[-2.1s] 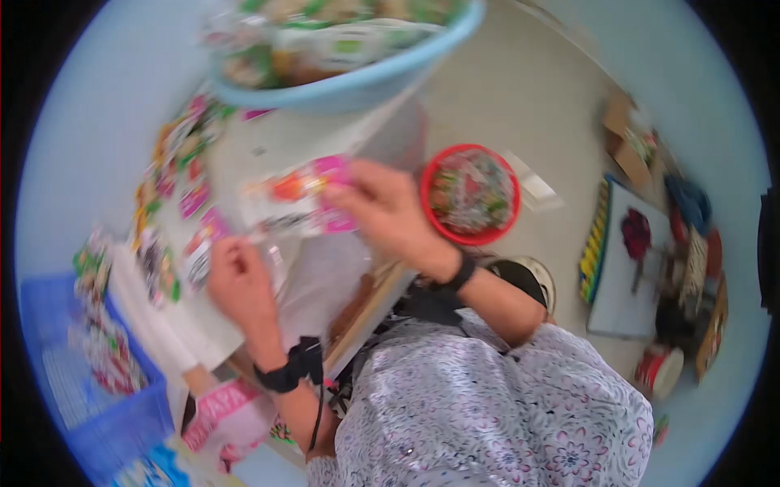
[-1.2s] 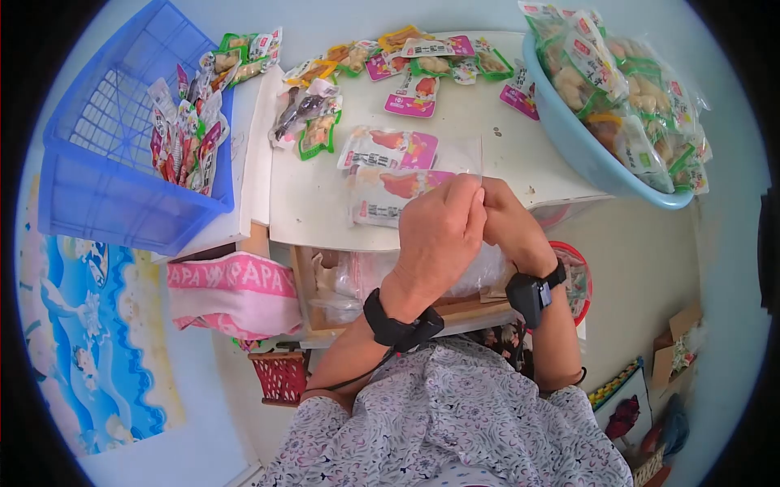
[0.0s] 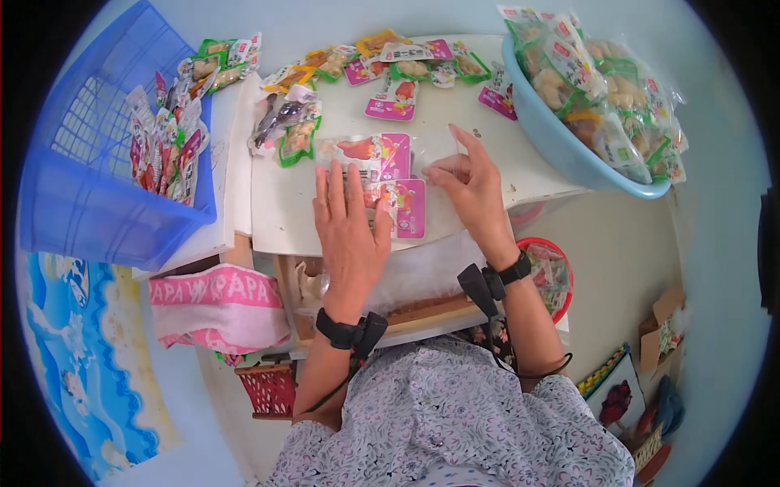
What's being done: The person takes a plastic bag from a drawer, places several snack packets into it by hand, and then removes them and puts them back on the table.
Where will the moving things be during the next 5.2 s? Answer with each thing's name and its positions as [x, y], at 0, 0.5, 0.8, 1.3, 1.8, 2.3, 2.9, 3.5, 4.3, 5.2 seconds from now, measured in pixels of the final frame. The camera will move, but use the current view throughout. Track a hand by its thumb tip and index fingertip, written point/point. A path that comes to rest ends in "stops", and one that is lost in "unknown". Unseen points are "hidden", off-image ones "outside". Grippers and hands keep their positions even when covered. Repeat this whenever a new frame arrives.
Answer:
clear zip bag with pink snack packets: [388, 183] [355, 143] [376, 153] [388, 119] [392, 136] [403, 146] [346, 140] [405, 150] [395, 133] [386, 136]
pink and white snack packet: [390, 209] [380, 165] [401, 174] [427, 145] [430, 168] [439, 173] [385, 154] [434, 172] [432, 163] [432, 177]
left hand: [382, 206]/[352, 166] [370, 207]/[283, 170] [389, 196]/[325, 138] [400, 178]/[390, 155] [400, 214]/[388, 175] [401, 214]/[388, 182] [377, 240]/[386, 181] [396, 206]/[379, 168] [396, 176]/[385, 144] [340, 127]/[353, 117]
right hand: [432, 169]/[447, 127] [349, 84]/[282, 56] [375, 108]/[312, 77] [452, 155]/[486, 96] [421, 197]/[424, 153] [428, 202]/[429, 160] [394, 208]/[407, 136] [432, 193]/[423, 157] [423, 162]/[410, 143] [450, 78]/[443, 104]

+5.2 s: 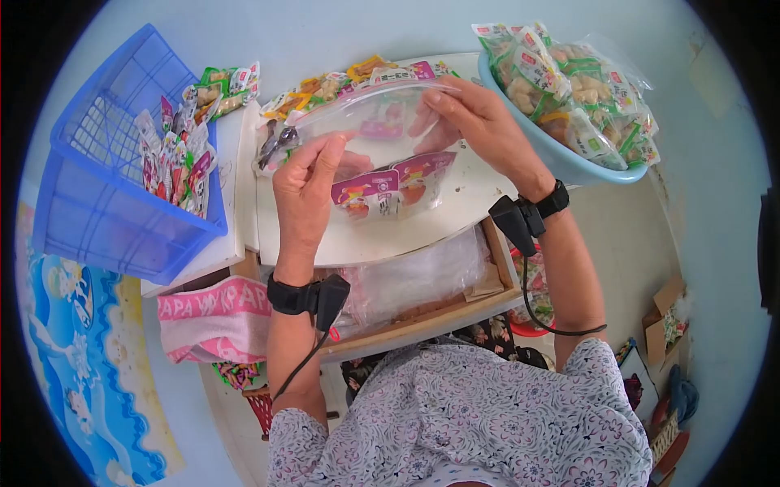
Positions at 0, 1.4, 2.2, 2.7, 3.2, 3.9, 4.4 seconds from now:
clear zip bag with pink snack packets: [380, 149] [424, 197] [547, 277] [526, 275] stops
pink and white snack packet: [422, 180] [453, 213] [539, 291] hidden hidden hidden hidden
clear packet with dark brown meat snack: hidden hidden [468, 287] [468, 287] [468, 287] [467, 275] [454, 278]
left hand: [341, 142]/[351, 134] [386, 224]/[378, 196] [375, 208]/[365, 189] [370, 209]/[360, 191] [367, 205]/[353, 186] [494, 221]/[474, 171] [500, 222]/[463, 166]
right hand: [430, 94]/[426, 117] [453, 188]/[453, 176] [557, 281]/[554, 288] [530, 280]/[528, 283] [484, 287]/[483, 287] [469, 284]/[470, 277] [459, 283]/[456, 279]

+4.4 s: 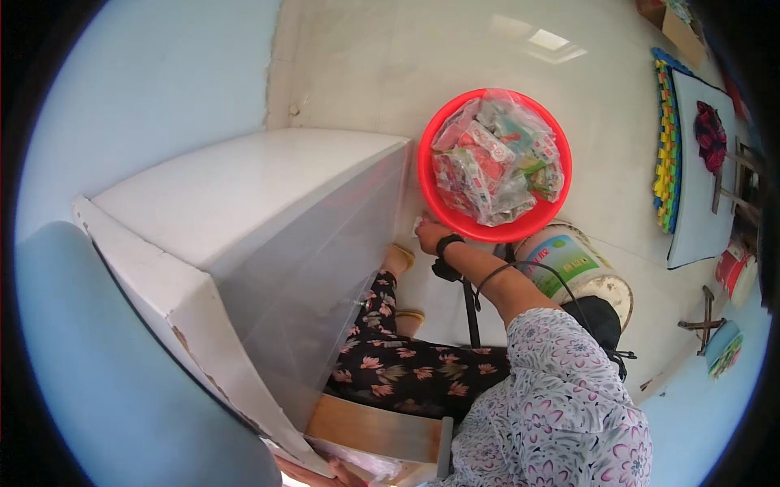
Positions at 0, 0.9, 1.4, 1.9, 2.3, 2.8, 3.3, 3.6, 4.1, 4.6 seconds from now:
clear packet with dark brown meat snack: [419, 226] [412, 257] [434, 255] [445, 441] [325, 468] [220, 423] stops
clear zip bag with red seal: hidden hidden hidden hidden hidden [368, 467] [368, 467] [370, 446] outside outside
left hand: [337, 460]/[272, 457] [336, 459]/[277, 455] [335, 453]/[283, 455] outside outside [372, 484]/[361, 482] [368, 475]/[360, 472] [370, 476]/[363, 472] outside outside
right hand: [426, 239]/[421, 232] [418, 261]/[415, 253] [425, 271]/[416, 264] outside outside outside [388, 465]/[380, 468] [387, 445]/[381, 448] outside outside

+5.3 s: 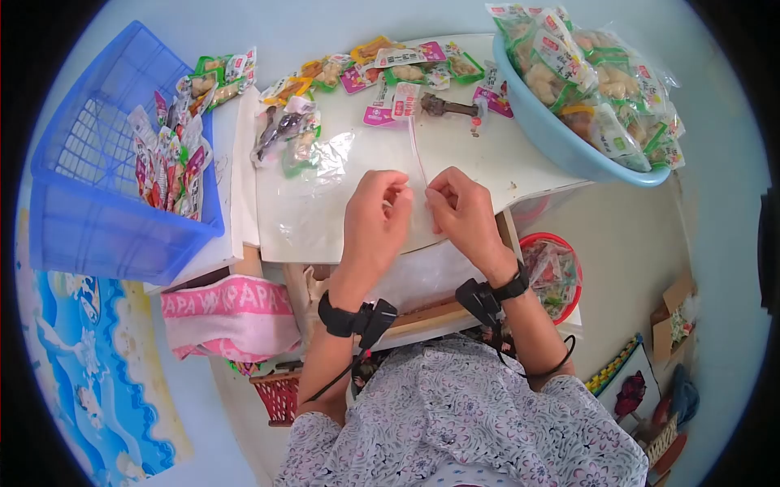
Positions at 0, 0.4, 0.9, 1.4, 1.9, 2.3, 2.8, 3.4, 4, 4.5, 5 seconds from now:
clear zip bag with red seal: [347, 177] [350, 190] [351, 194] [354, 187] [352, 192] [351, 192] [339, 190] [316, 200] [311, 207] [323, 208] [323, 212]
pink and white snack packet: [384, 106] [384, 106] [384, 106] [384, 106] [384, 106] [384, 106] [384, 106] [381, 117] [382, 62] [424, 131] [443, 177]
left hand: [405, 194]/[402, 179] [408, 184]/[408, 185] [398, 186]/[402, 190] [399, 189]/[408, 193] [399, 190]/[408, 195] [401, 194]/[404, 196] [374, 197]/[368, 192] [359, 211]/[367, 208] [359, 212]/[365, 207] [363, 209]/[374, 201] [362, 214]/[363, 199]
right hand: [430, 195]/[434, 195] [420, 200]/[415, 194] [417, 199]/[418, 205] [414, 199]/[422, 197] [423, 196]/[427, 196] [422, 185]/[427, 182] [420, 187]/[419, 184] [377, 110]/[363, 110] [384, 87]/[378, 89] [459, 133]/[452, 131] [476, 185]/[468, 180]

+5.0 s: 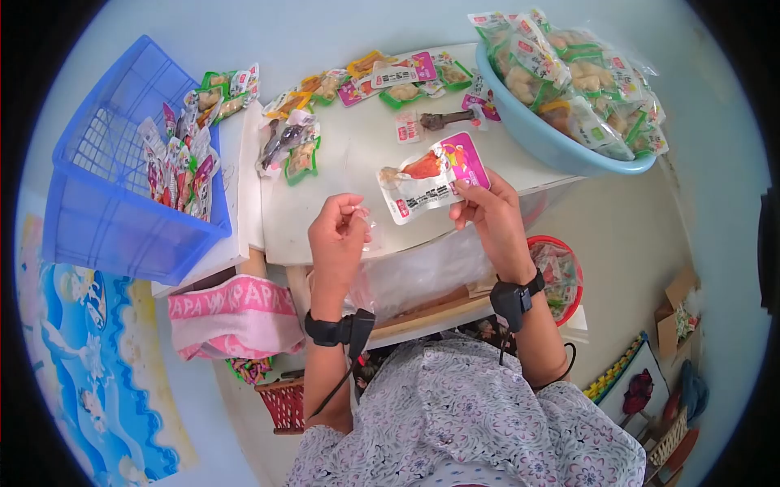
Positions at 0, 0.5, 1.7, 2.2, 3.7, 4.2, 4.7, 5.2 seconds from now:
clear zip bag with red seal: [323, 213] [332, 210] [332, 210] [327, 211] [323, 237] [322, 239] [329, 215] [341, 218]
pink and white snack packet: [433, 178] [423, 173] [321, 213] [319, 213] [312, 222] [315, 223] [315, 207] [326, 200]
pink and white snack packet: [403, 71] [403, 71] [403, 71] [400, 72] [406, 193] [331, 262] [338, 236] [330, 230]
pink and white snack packet: [481, 100] [481, 100] [481, 100] [481, 100] [481, 100] [481, 100] [481, 100] [461, 93]
left hand: [359, 214]/[360, 201] [381, 213]/[377, 203] [373, 214]/[371, 208] [368, 219]/[366, 214] [374, 223]/[368, 206] [370, 224]/[369, 205] [370, 181]/[364, 167] [389, 212]/[387, 188]
right hand: [462, 181]/[454, 178] [447, 177]/[448, 178] [391, 141]/[387, 143] [406, 70]/[415, 48] [423, 197]/[427, 196] [387, 241]/[388, 248] [389, 194]/[392, 197] [456, 98]/[453, 98]

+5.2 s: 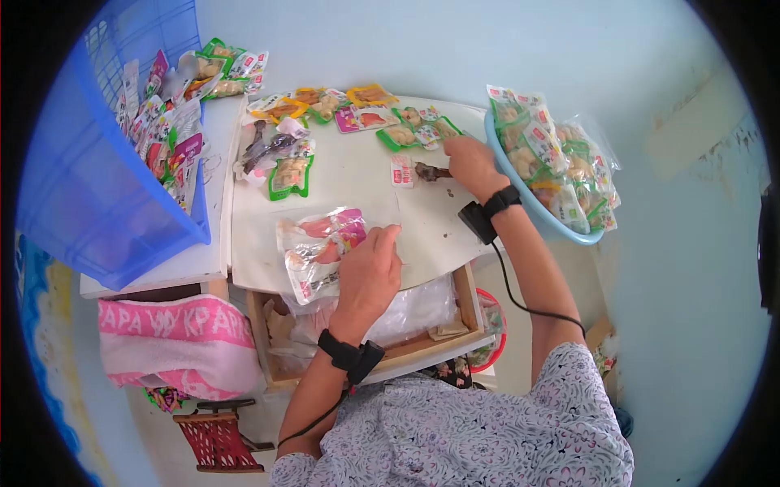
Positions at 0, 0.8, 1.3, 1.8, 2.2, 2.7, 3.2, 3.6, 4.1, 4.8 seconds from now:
clear zip bag with red seal: [339, 250] [333, 250] [338, 253] [359, 253] [337, 262] [365, 254] [357, 248] [354, 247] [355, 243] [356, 239]
pink and white snack packet: [322, 226] [315, 227] [324, 227] [352, 232] [327, 239] hidden hidden hidden hidden hidden
pink and white snack packet: [319, 261] [313, 258] [328, 264] [371, 272] [345, 289] [360, 289] [354, 277] [358, 281] [371, 270] [354, 259]
pink and white snack packet: [458, 151] [433, 134] [445, 180] [437, 225] [410, 238] [373, 227] [348, 230] [344, 230] [349, 219] [337, 218]
left hand: [392, 252]/[396, 229] [392, 249]/[396, 234] [392, 249]/[390, 226] [413, 257]/[413, 230] [383, 238]/[385, 205] [427, 263]/[445, 237] [303, 257]/[263, 226] [336, 238]/[293, 199] [346, 230]/[302, 203] [338, 236]/[302, 210]
right hand: [454, 156]/[450, 155] [442, 125]/[437, 122] [488, 182]/[484, 187] [464, 240]/[462, 242] [437, 247]/[439, 243] [413, 247]/[402, 226] [389, 229]/[384, 231] [381, 247]/[367, 223] [401, 264]/[394, 254] [385, 115]/[393, 115]

